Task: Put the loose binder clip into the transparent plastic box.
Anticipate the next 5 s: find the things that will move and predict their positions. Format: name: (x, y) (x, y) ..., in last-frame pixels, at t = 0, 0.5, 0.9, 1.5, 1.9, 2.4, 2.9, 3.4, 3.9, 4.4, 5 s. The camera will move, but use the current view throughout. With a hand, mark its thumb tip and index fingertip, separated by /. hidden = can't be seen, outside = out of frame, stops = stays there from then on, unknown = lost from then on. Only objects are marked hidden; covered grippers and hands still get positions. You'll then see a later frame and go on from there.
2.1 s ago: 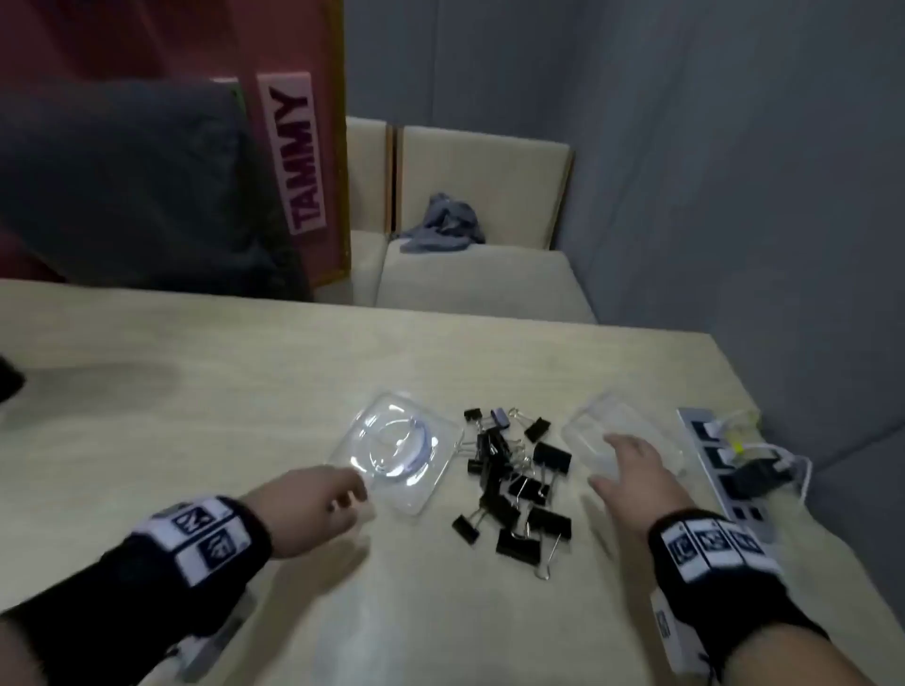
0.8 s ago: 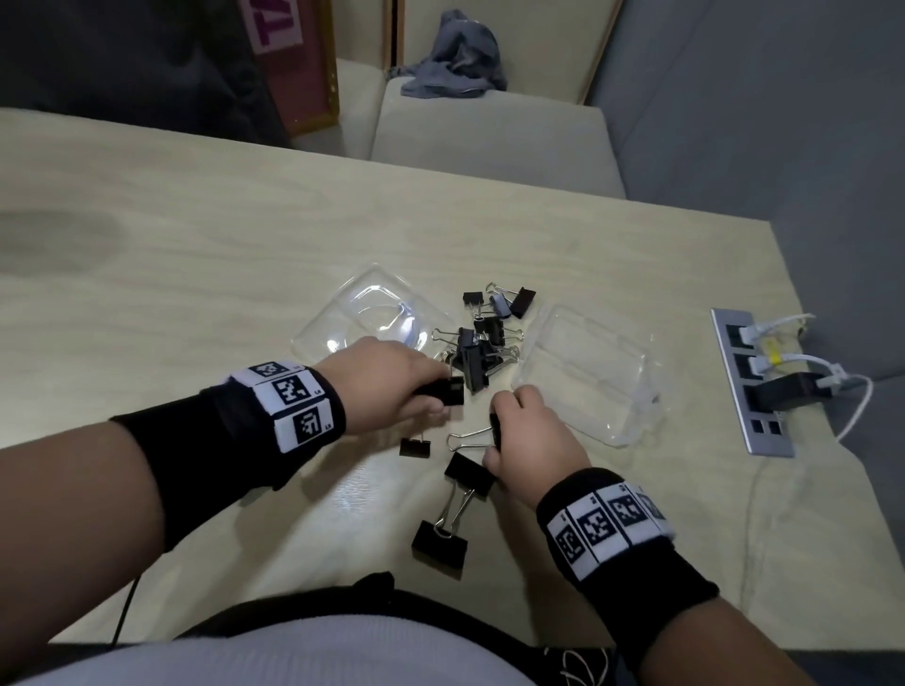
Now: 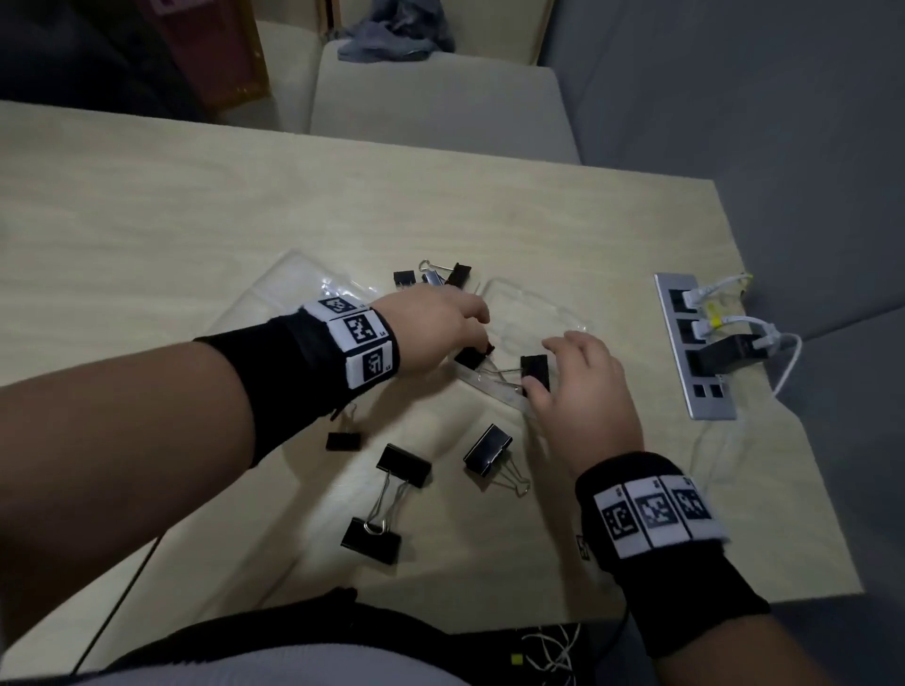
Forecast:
large black binder clip: (371, 540) (371, 540) (371, 540) (371, 540) (371, 540) (371, 540) (401, 523) (426, 429) (411, 426) (444, 454) (526, 384)
large black binder clip: (404, 464) (409, 478) (394, 476) (394, 413) (477, 333) (484, 350) stops
large black binder clip: (488, 450) (496, 450) (514, 399) (570, 353) (567, 357) (540, 359) (542, 376) stops
large black binder clip: (401, 353) (401, 353) (401, 353) (401, 353) (401, 353) (401, 353) (401, 353) (401, 353) (401, 353) (428, 352) (424, 387)
left hand: (438, 346)/(482, 342) (399, 472)/(433, 451) (389, 473)/(431, 456) (401, 430)/(404, 414) (486, 339)/(490, 321) (457, 342)/(471, 315) (377, 546)/(417, 495) (400, 458)/(403, 440) (356, 403)/(356, 388) (408, 358)/(443, 316) (409, 375)/(428, 352)
right hand: (533, 377)/(547, 346) (498, 454)/(493, 445) (520, 424)/(514, 409) (555, 360)/(559, 324) (549, 356)/(564, 332) (527, 354)/(548, 345) (471, 430)/(466, 408) (440, 441)/(450, 439) (415, 441)/(429, 409) (443, 448)/(448, 428) (547, 397)/(524, 358)

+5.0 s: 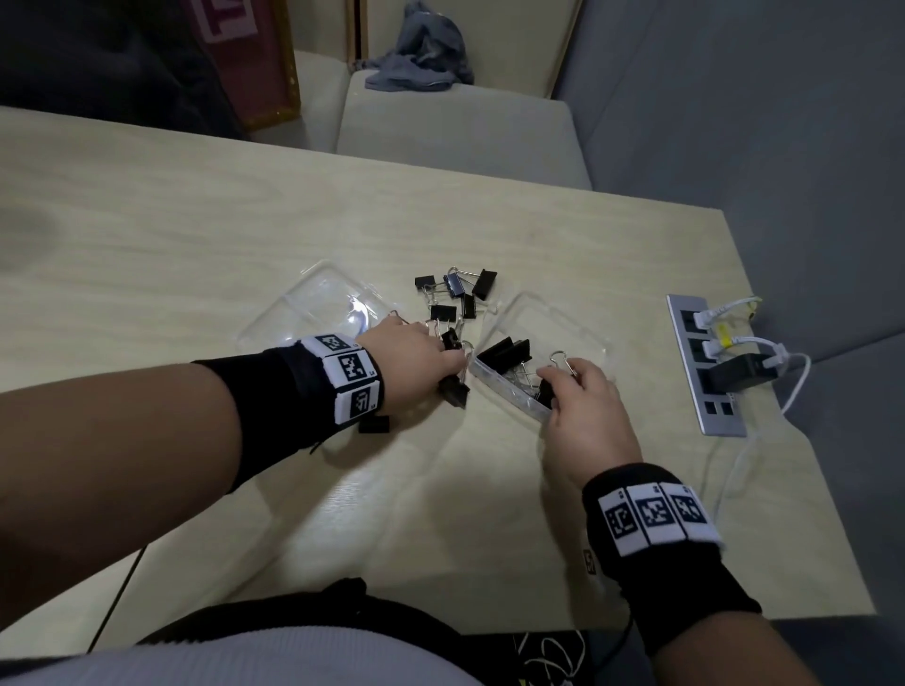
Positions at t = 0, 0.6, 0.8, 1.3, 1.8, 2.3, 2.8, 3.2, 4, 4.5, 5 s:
transparent plastic box: (544, 356) (511, 381) (525, 371) stops
large black binder clip: (547, 392) (539, 411) (563, 414) (560, 415) (550, 407) (545, 406) (562, 405) (576, 404) stops
large black binder clip: (452, 390) (475, 374) (484, 368) (507, 351) (481, 386) (482, 360) stops
small black binder clip: hidden hidden hidden hidden hidden hidden hidden hidden (430, 370) (430, 370) (447, 398)
small black binder clip: (443, 313) (443, 313) (443, 313) (443, 313) (443, 313) (432, 323) (422, 332) (415, 340) (511, 358) (555, 362) (555, 362)
small black binder clip: hidden hidden hidden hidden hidden hidden (418, 367) (378, 361) (433, 333) (540, 322) (540, 322)
left hand: (435, 380)/(453, 360) (417, 372)/(425, 370) (425, 314)/(442, 304) (518, 355)/(523, 344) (480, 370)/(493, 372) (451, 327)/(475, 309) (405, 374)/(418, 354) (373, 394)/(396, 354) (441, 358)/(444, 323) (440, 334)/(455, 315) (366, 415)/(376, 395)
right hand: (566, 406)/(543, 369) (536, 425)/(530, 381) (547, 425)/(568, 391) (543, 424)/(568, 399) (557, 414)/(551, 388) (539, 404)/(549, 381) (487, 384)/(500, 350) (411, 411)/(394, 349) (500, 358)/(491, 346) (484, 382)/(477, 360) (427, 453)/(411, 425)

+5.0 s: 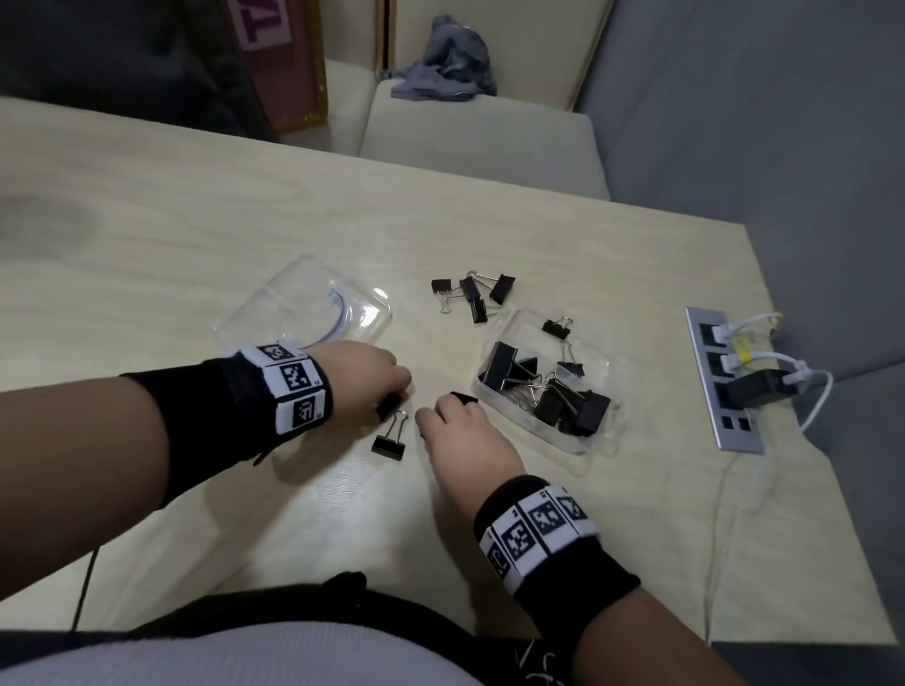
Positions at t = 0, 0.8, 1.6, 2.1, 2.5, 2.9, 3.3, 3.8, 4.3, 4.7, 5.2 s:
small black binder clip: (387, 447) (387, 447) (402, 394) hidden hidden hidden hidden hidden hidden hidden hidden
small black binder clip: (501, 289) (501, 289) (502, 285) (523, 302) (542, 317) (579, 368) (604, 373) (604, 373) hidden hidden hidden
small blue-gray binder clip: (470, 289) (470, 289) (470, 289) (470, 289) (470, 289) (466, 295) (462, 302) (449, 314) (451, 308) hidden hidden
small black binder clip: (387, 405) (530, 326) hidden hidden hidden hidden hidden hidden hidden hidden hidden
small black binder clip: (485, 417) (485, 417) (485, 417) (485, 417) (485, 417) (485, 417) (480, 406) (474, 392) (529, 335) hidden hidden
small black binder clip: (462, 399) (589, 352) hidden hidden hidden hidden hidden hidden hidden hidden hidden
left hand: (382, 412)/(393, 393) (515, 322)/(531, 299) (397, 410)/(405, 388) (423, 355)/(433, 325) (444, 317)/(443, 310) (520, 300)/(535, 282) (433, 311)/(458, 297) (437, 334)/(437, 313) (440, 325)/(435, 310) (420, 305)/(419, 286) (432, 262)/(424, 247)
right hand: (440, 452)/(426, 424) (583, 345)/(579, 338) (507, 284)/(511, 270) (498, 299)/(502, 296) (553, 320)/(562, 310) (602, 357)/(607, 343) (474, 418)/(465, 395) (479, 400)/(462, 379) (533, 337)/(543, 313) (482, 316)/(472, 306) (494, 295)/(477, 291)

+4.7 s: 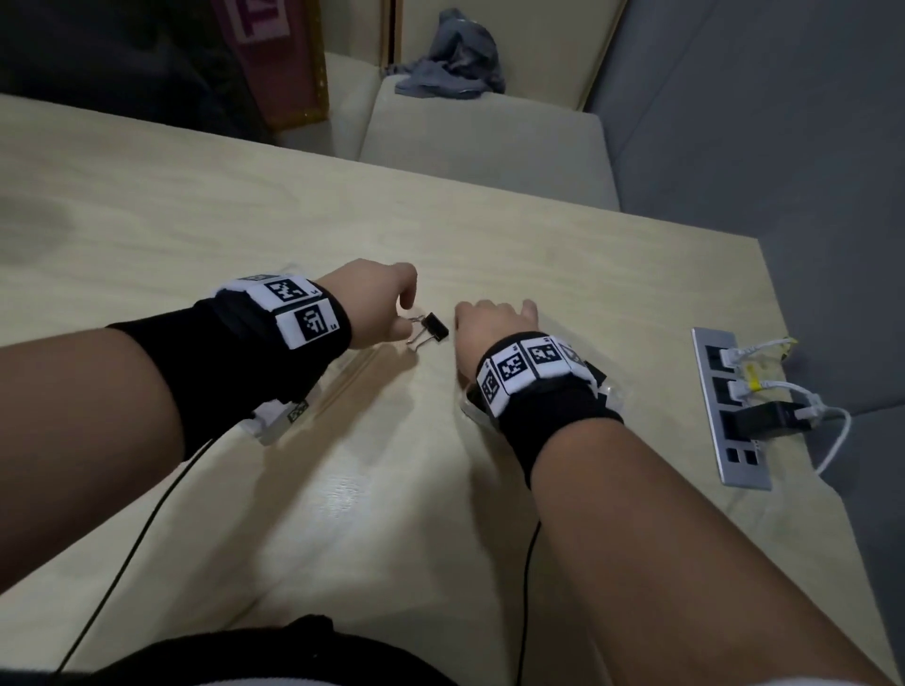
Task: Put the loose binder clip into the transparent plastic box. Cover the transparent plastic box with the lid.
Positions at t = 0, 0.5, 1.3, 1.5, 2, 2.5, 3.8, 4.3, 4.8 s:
transparent plastic box: (530, 385) (530, 385) (530, 385) (530, 385) (530, 394) (480, 401) (450, 408) (458, 416) (458, 416)
transparent lid with handle: (286, 298) (286, 298) (286, 298) (286, 298) (286, 298) (286, 298) (284, 373) (442, 259) (460, 398)
small black binder clip: (470, 327) (470, 327) (542, 342) (585, 361) (579, 365) hidden hidden hidden hidden
small black binder clip: (434, 327) (434, 327) (434, 327) (440, 323) (452, 316) (459, 311) (451, 355) hidden hidden
left hand: (404, 324)/(403, 304) (418, 279)/(410, 262) (471, 291)/(470, 268) (525, 318)/(533, 293) (404, 381)/(413, 366) (462, 325)/(463, 291) (324, 421)/(306, 346) (432, 196)/(418, 182) (459, 292)/(454, 252)
right hand: (472, 336)/(463, 323) (484, 315)/(467, 309) (536, 336)/(545, 321) (578, 353)/(597, 339) (594, 398)/(601, 368) (562, 395)/(556, 349) (531, 400)/(525, 367) (575, 333)/(581, 317) (550, 352)/(538, 352)

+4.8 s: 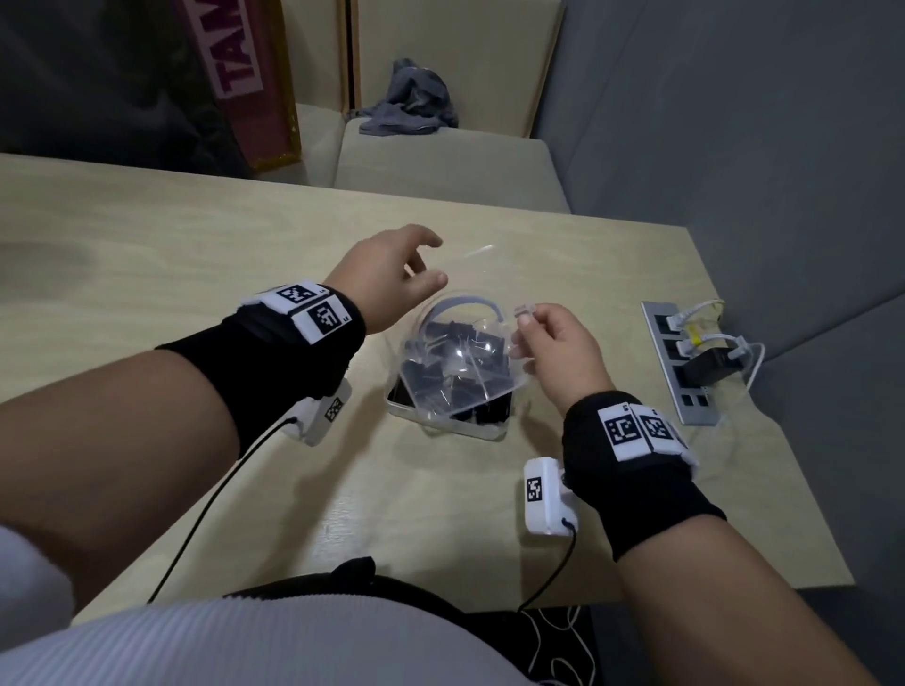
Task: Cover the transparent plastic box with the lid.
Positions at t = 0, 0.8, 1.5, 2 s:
transparent lid with handle: (461, 332) (460, 363) stops
left hand: (446, 273)/(439, 244) (411, 343)/(415, 320) (409, 341)/(385, 362) (389, 342)/(380, 356)
right hand: (525, 315)/(515, 318) (525, 373)/(529, 370) (512, 363)/(530, 372) (522, 360)/(530, 362)

